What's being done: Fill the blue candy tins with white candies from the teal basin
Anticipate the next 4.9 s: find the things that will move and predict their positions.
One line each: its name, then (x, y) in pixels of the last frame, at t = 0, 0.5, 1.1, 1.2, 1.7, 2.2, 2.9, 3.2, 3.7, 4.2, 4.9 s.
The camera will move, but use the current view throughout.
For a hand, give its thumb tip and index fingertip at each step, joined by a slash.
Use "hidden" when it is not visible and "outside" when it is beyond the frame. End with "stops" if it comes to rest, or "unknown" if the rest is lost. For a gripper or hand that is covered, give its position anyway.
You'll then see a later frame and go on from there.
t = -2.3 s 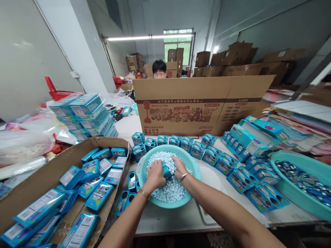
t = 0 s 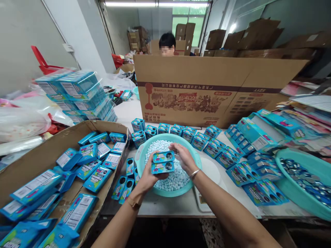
pair of blue candy tins: (163, 163) (154, 173) (163, 164) (164, 160) (165, 160) (161, 164) (164, 164) (172, 166) (200, 178) (227, 173) (237, 170)
left hand: (168, 174)/(160, 153) (161, 185)/(154, 160) (165, 175)/(158, 154) (164, 170)/(158, 152) (168, 168)/(159, 149) (169, 172)/(159, 153) (169, 172)/(158, 152) (177, 174)/(162, 152) (201, 190)/(184, 156) (187, 183)/(172, 159) (161, 183)/(157, 176)
right hand: (174, 143)/(171, 146) (171, 169)/(168, 167) (180, 140)/(182, 143) (181, 138)/(181, 140) (174, 139)/(172, 141) (180, 138)/(172, 138) (183, 151)/(173, 146) (169, 173)/(170, 148) (191, 190)/(187, 153) (216, 176)/(215, 154) (229, 169)/(237, 154)

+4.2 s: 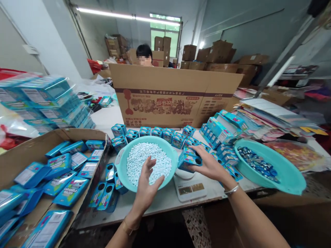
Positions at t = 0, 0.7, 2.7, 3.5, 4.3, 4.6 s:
pair of blue candy tins: (189, 159) (200, 158) hidden hidden (214, 178) (214, 178)
blue candy tin: hidden hidden (62, 198) (68, 223) (137, 191) (142, 192)
blue candy tin: hidden hidden (86, 174) (130, 177) (165, 166) (159, 171)
left hand: (163, 176)/(150, 158) (142, 182)/(139, 178) (53, 211)/(69, 195) (57, 229)/(70, 204) (137, 200)/(135, 183) (140, 202)/(146, 178)
right hand: (187, 166)/(185, 148) (198, 159)/(204, 146) (92, 187)/(85, 168) (125, 197)/(130, 161) (174, 163)/(158, 175) (171, 164)/(156, 182)

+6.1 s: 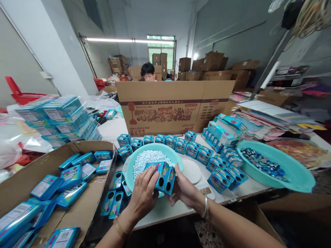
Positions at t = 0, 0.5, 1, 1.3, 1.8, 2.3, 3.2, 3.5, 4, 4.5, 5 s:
blue candy tin: (157, 175) (157, 169) (134, 186) (102, 187) (147, 169) (151, 169) (143, 162) (144, 161) (147, 168) (146, 162) (147, 162)
blue candy tin: (170, 180) (159, 163) (135, 173) (111, 176) (149, 166) (152, 165) (146, 159) (147, 158) (148, 164) (149, 158) (148, 156)
left hand: (152, 186)/(159, 172) (155, 180)/(156, 164) (139, 186)/(130, 169) (113, 181)/(106, 177) (143, 174)/(145, 160) (150, 173)/(150, 159) (149, 167)/(141, 155) (150, 167)/(144, 154) (147, 174)/(144, 163) (150, 167)/(144, 155) (151, 167)/(144, 156)
right hand: (174, 165)/(158, 181) (162, 168)/(168, 153) (152, 165)/(146, 160) (142, 192)/(137, 187) (157, 158)/(156, 156) (156, 152)/(156, 154) (146, 143)/(147, 146) (145, 141)/(144, 149) (153, 147)/(151, 150) unknown

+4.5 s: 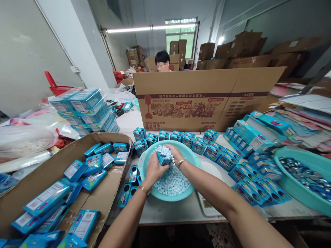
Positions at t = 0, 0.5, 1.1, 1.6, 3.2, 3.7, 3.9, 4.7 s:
blue candy tin: (161, 159) (163, 160) (165, 163) hidden (166, 171) (165, 171) (165, 172) (161, 173)
blue candy tin: (164, 156) (164, 154) (163, 157) hidden (164, 162) (164, 162) (164, 162) (161, 163)

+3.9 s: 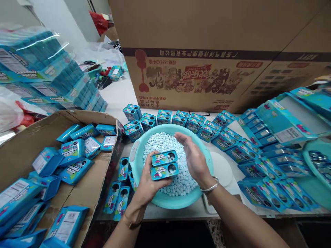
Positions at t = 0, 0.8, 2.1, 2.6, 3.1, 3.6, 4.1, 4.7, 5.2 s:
blue candy tin: (164, 172) (157, 173) (191, 102) hidden hidden hidden hidden hidden (204, 117)
blue candy tin: (164, 158) (157, 159) (195, 94) hidden hidden hidden hidden hidden (210, 114)
blue candy tin: hidden hidden hidden hidden outside (62, 210) hidden (107, 227) outside
blue candy tin: hidden hidden hidden hidden hidden hidden outside (167, 231) outside
left hand: (174, 180)/(161, 154) (164, 181)/(154, 154) (145, 210)/(138, 186) unknown
right hand: (182, 140)/(170, 139) (190, 147)/(180, 142) (194, 105)/(200, 86) unknown

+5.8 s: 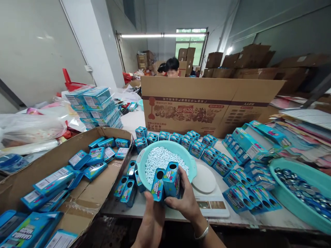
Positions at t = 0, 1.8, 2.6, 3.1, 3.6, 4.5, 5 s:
blue candy tin: (158, 185) (160, 165) (158, 159) (158, 162) (160, 170) (161, 156) (164, 159)
blue candy tin: (172, 180) (161, 160) (161, 155) (159, 157) (161, 165) (163, 152) (167, 155)
left hand: (151, 189)/(159, 176) (158, 171)/(158, 158) (161, 167)/(156, 154) (160, 168)/(157, 151) (155, 173)/(160, 163) (163, 163)/(158, 152) (166, 164)/(161, 153)
right hand: (165, 203)/(176, 166) (167, 150)/(167, 154) (166, 138)/(161, 147) (169, 141)/(162, 147) (169, 155)/(167, 160) (165, 137)/(163, 145) (163, 137)/(164, 143)

